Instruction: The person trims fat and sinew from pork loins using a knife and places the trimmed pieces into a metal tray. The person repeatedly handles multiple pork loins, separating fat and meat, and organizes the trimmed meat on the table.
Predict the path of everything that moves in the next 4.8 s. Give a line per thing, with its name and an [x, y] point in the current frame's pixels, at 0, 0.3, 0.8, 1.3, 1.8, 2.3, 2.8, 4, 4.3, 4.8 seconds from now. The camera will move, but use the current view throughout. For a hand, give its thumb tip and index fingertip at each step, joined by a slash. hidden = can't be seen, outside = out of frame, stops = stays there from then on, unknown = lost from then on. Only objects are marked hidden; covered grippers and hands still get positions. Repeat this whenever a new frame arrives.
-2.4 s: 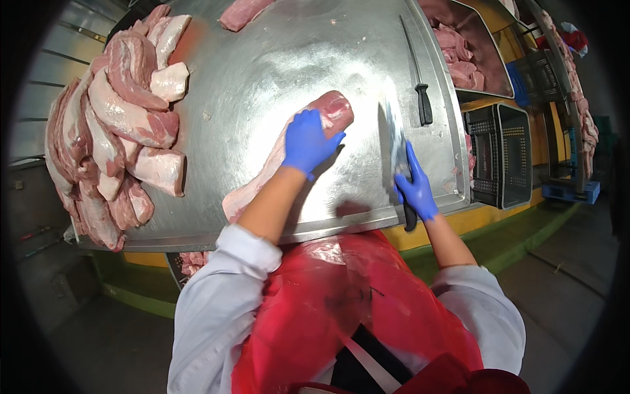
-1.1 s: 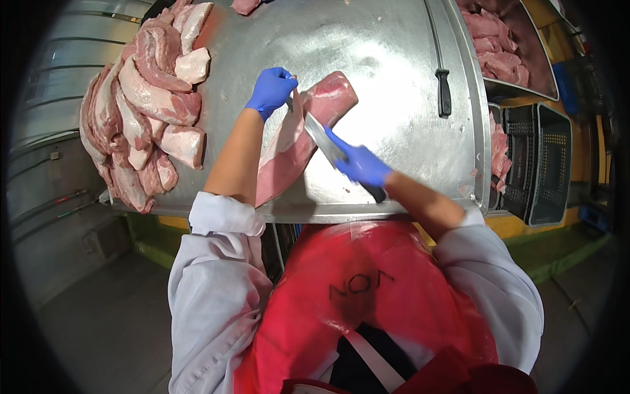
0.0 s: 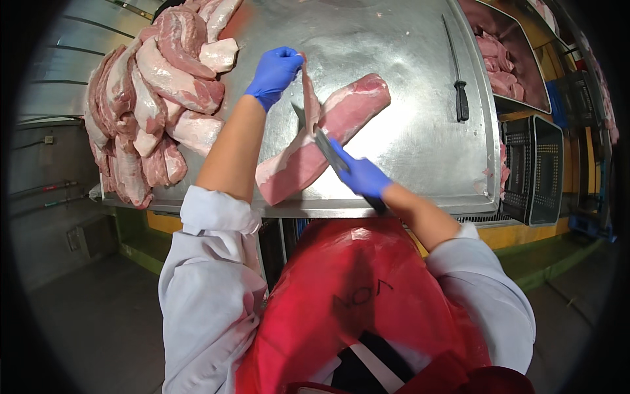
large black-handled knife: [337, 161] [318, 147] [321, 185] [311, 192] [275, 176] [266, 218] [382, 149] [349, 138] [372, 171] [340, 118]
long strip of fat and sinew: [309, 97] [301, 95] [257, 109] [223, 119] [182, 149] [145, 176] hidden hidden hidden hidden
left hand: [305, 56]/[303, 60] [289, 59]/[289, 63] [232, 65]/[239, 63] [183, 79]/[193, 74] [131, 128]/[132, 129] [61, 154]/[69, 120] [519, 52]/[513, 30] [300, 171]/[296, 163] [330, 107]/[323, 104] [333, 105]/[331, 111]
right hand: [344, 171]/[337, 140] [326, 164]/[320, 133] [326, 195]/[318, 164] [315, 198]/[306, 168] [281, 185]/[271, 159] [280, 217]/[263, 194] [379, 163]/[385, 132] [347, 147]/[362, 120] [367, 190]/[386, 154] [341, 130]/[351, 103]

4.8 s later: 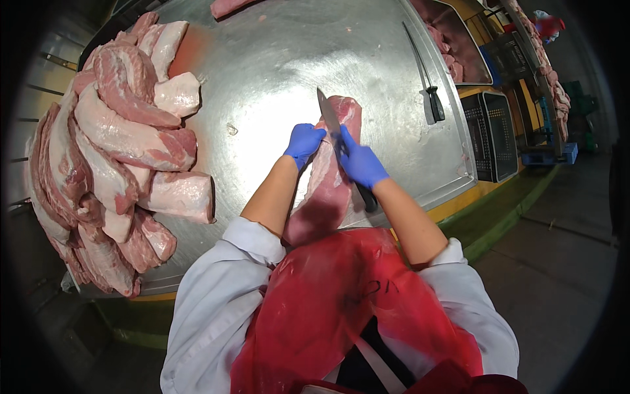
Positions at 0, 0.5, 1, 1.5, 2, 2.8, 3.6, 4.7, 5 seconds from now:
large black-handled knife: [341, 146] [342, 176] [333, 132] [360, 176] [375, 202] [348, 201] [385, 198] [426, 143] [392, 139]
strip of white fat: hidden hidden hidden [319, 149] [311, 161] [243, 325] hidden hidden hidden
left hand: [324, 132]/[321, 138] [317, 125]/[317, 130] [329, 115]/[319, 116] [321, 118]/[316, 123] [303, 125]/[300, 125] [237, 357]/[236, 356] [271, 171]/[247, 170] [401, 29]/[367, 12] [109, 148]/[79, 182]
right hand: [345, 158]/[346, 128] [345, 175]/[339, 143] [337, 146]/[329, 118] [359, 175]/[337, 153] [376, 205]/[351, 184] [361, 212]/[344, 186] [403, 212]/[393, 187] [436, 163]/[434, 137] [405, 159]/[398, 132]

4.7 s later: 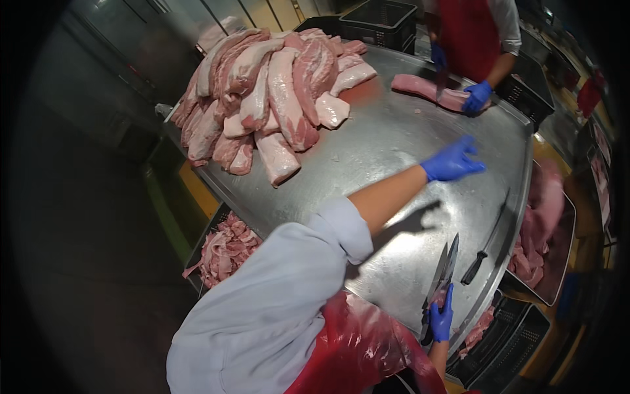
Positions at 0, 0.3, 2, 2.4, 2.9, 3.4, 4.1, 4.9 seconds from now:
large black-handled knife: [442, 288] [420, 260] [429, 302] [435, 301] [422, 208] [420, 172] [402, 205] [335, 278]
fat-covered pork loin: [250, 64] [251, 61] [322, 192] [342, 199] [366, 195] stops
left hand: [474, 170]/[467, 146] [272, 90]/[241, 83] [311, 224]/[305, 207] [370, 185]/[364, 153] [396, 182]/[394, 151] [394, 188]/[404, 159] [372, 203]/[384, 176] [370, 206]/[379, 178]
right hand: [433, 308]/[452, 289] [415, 281]/[429, 259] [419, 318]/[439, 302] [421, 317]/[436, 304] [418, 216]/[434, 200] [420, 178]/[430, 163] [399, 209]/[414, 192] [332, 286]/[353, 267]

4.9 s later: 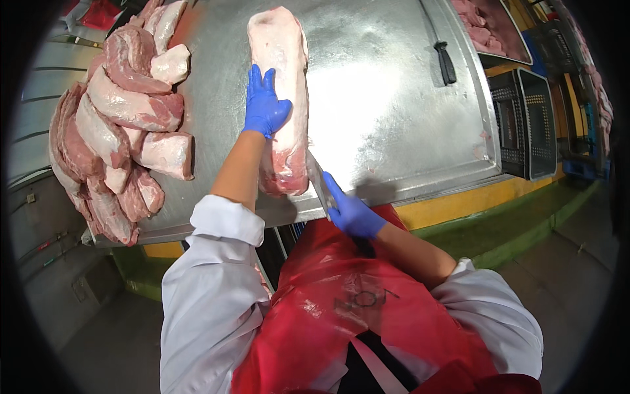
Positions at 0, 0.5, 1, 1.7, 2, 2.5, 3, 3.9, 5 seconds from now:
large black-handled knife: [327, 197] [466, 185] [454, 125] [305, 36] [290, 55] [325, 132] [326, 181] [289, 243] [309, 72]
fat-covered pork loin: [282, 101] [268, 100] [288, 119] [292, 121] [294, 121] [292, 118] [292, 118] [292, 118] [290, 108]
thick strip of pork trimming: hidden hidden hidden hidden [266, 95] [253, 94] [236, 157] [186, 312] hidden
left hand: [287, 100]/[268, 69] [264, 92]/[260, 86] [286, 48]/[261, 33] [275, 98]/[261, 95] [274, 108]/[265, 106] [254, 95]/[247, 87] [208, 128]/[202, 115] [152, 347]/[137, 322] [296, 197]/[277, 172]
right hand: [332, 208]/[331, 170] [465, 207]/[473, 169] [458, 146]/[461, 110] [308, 40]/[304, 15] [296, 63]/[291, 30] [323, 132]/[296, 117] [328, 183]/[297, 168] [313, 229]/[277, 229] [321, 82]/[303, 57]

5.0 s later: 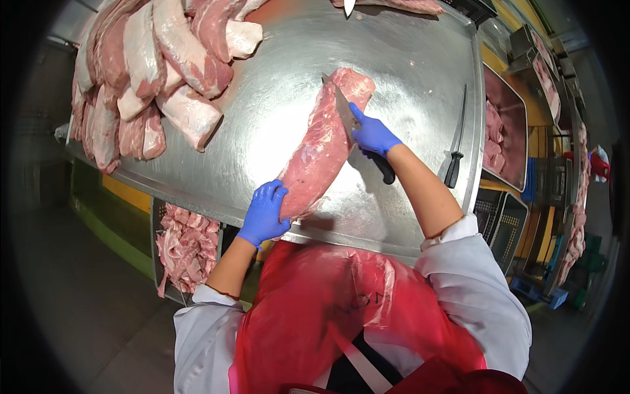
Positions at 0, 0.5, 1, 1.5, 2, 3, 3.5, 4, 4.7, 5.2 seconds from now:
large black-handled knife: [353, 126] [409, 118] [377, 130] [359, 116] [349, 122] [308, 209] [391, 223] [426, 231] [345, 137] [313, 167]
fat-covered pork loin: [323, 146] [326, 143] [303, 148] [303, 148] [303, 148] [303, 148] [287, 144] [337, 140] [362, 155] [356, 144]
thin strip of pork trimming: hidden hidden [324, 98] [307, 104] [297, 106] [158, 179] hidden hidden hidden hidden
left hand: [288, 218]/[284, 190] [337, 108]/[322, 107] [324, 94]/[317, 97] [310, 83]/[310, 86] [294, 77]/[294, 78] [130, 224]/[128, 220] [284, 172]/[253, 148] [351, 150]/[349, 111] [364, 219]/[359, 184] [293, 121]/[288, 125]
right hand: [359, 140]/[355, 111] [390, 150]/[402, 120] [355, 150]/[341, 123] [355, 146]/[332, 122] [355, 154]/[325, 133] [329, 205]/[304, 180] [386, 208]/[383, 175] [423, 208]/[438, 184] [378, 118]/[379, 91] [367, 168]/[381, 140]

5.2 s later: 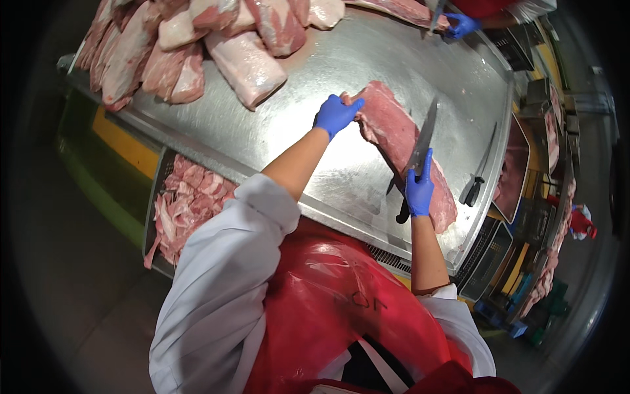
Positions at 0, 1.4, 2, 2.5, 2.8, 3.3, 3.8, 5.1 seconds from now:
large black-handled knife: [418, 163] [416, 182] [380, 217] [260, 258] [260, 258] [260, 258] [260, 258] hidden
long metal hook rod: [174, 274] [174, 274] [174, 274] [177, 254] [159, 279] [158, 310] [139, 317] [136, 163]
left hand: [359, 109]/[349, 110] [346, 113]/[345, 106] [191, 234]/[178, 231] [185, 265]/[181, 268] [168, 300]/[166, 307] [165, 347]/[163, 353] [130, 352]/[124, 356] [172, 227]/[166, 220]
right hand: [413, 174]/[432, 154] [402, 178]/[391, 153] [398, 202]/[393, 181] [331, 192]/[322, 173] [202, 242]/[178, 237] [218, 192]/[206, 181] [167, 271]/[162, 267] [200, 195]/[223, 198]

